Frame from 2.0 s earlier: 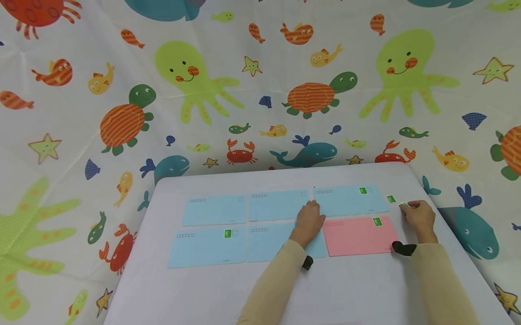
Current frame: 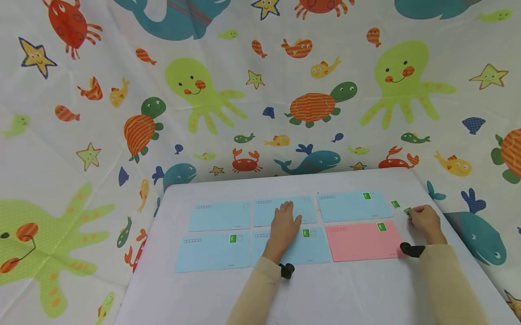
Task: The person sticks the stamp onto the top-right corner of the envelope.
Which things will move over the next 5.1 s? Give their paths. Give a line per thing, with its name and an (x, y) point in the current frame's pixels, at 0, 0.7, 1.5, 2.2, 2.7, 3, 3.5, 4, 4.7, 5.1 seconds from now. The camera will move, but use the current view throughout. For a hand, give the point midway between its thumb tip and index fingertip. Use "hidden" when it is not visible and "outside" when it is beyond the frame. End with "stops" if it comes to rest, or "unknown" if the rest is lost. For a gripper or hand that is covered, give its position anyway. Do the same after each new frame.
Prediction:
green postage stamp: (408, 210) (410, 209) (412, 209) (413, 209) (413, 207) (410, 204) (409, 204) (408, 201) (394, 196) (387, 194)
left hand: (292, 210) (262, 213) (256, 221) stops
right hand: (412, 213) (415, 213) (418, 213) (419, 213) (418, 209) (413, 205) (413, 204) (409, 201) (398, 196) (391, 192)

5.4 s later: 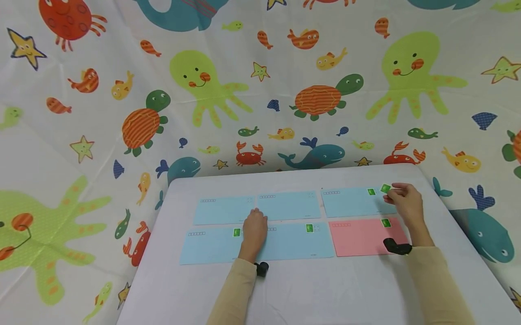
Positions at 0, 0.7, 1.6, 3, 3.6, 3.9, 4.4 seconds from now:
green postage stamp: (386, 189) (374, 186) (353, 184) (327, 182) (318, 186) (314, 187) (310, 191)
right hand: (389, 187) (375, 185) (354, 183) (327, 182) (319, 185) (314, 188) (310, 191)

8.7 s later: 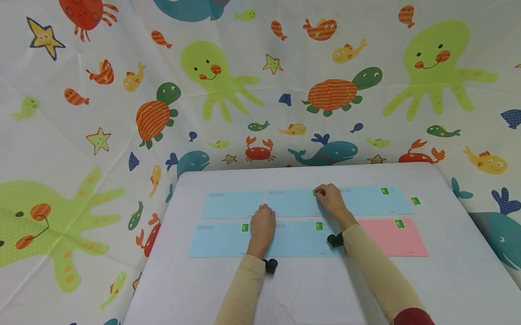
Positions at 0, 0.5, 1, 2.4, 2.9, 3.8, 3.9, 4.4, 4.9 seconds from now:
right hand: (313, 193) (314, 192) (314, 192) (331, 190) (336, 189) (354, 185) (356, 185) (368, 185) (377, 185)

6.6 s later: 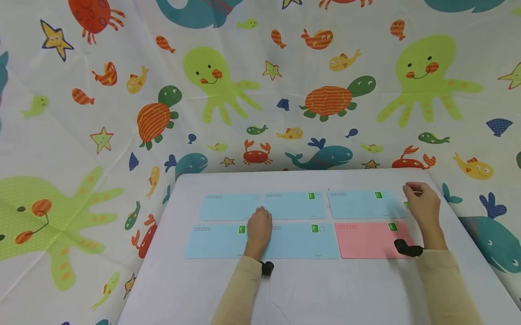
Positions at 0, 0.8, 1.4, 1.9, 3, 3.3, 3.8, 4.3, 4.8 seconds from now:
right hand: (406, 185) (416, 186) (417, 194) (417, 200) (416, 206) (415, 206) stops

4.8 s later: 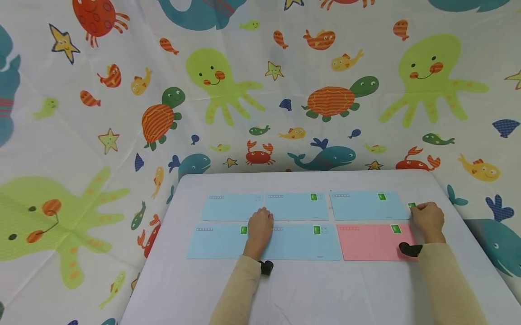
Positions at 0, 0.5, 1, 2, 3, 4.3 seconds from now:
left hand: (266, 216) (267, 217) (268, 213) (254, 207) (229, 210) (207, 213)

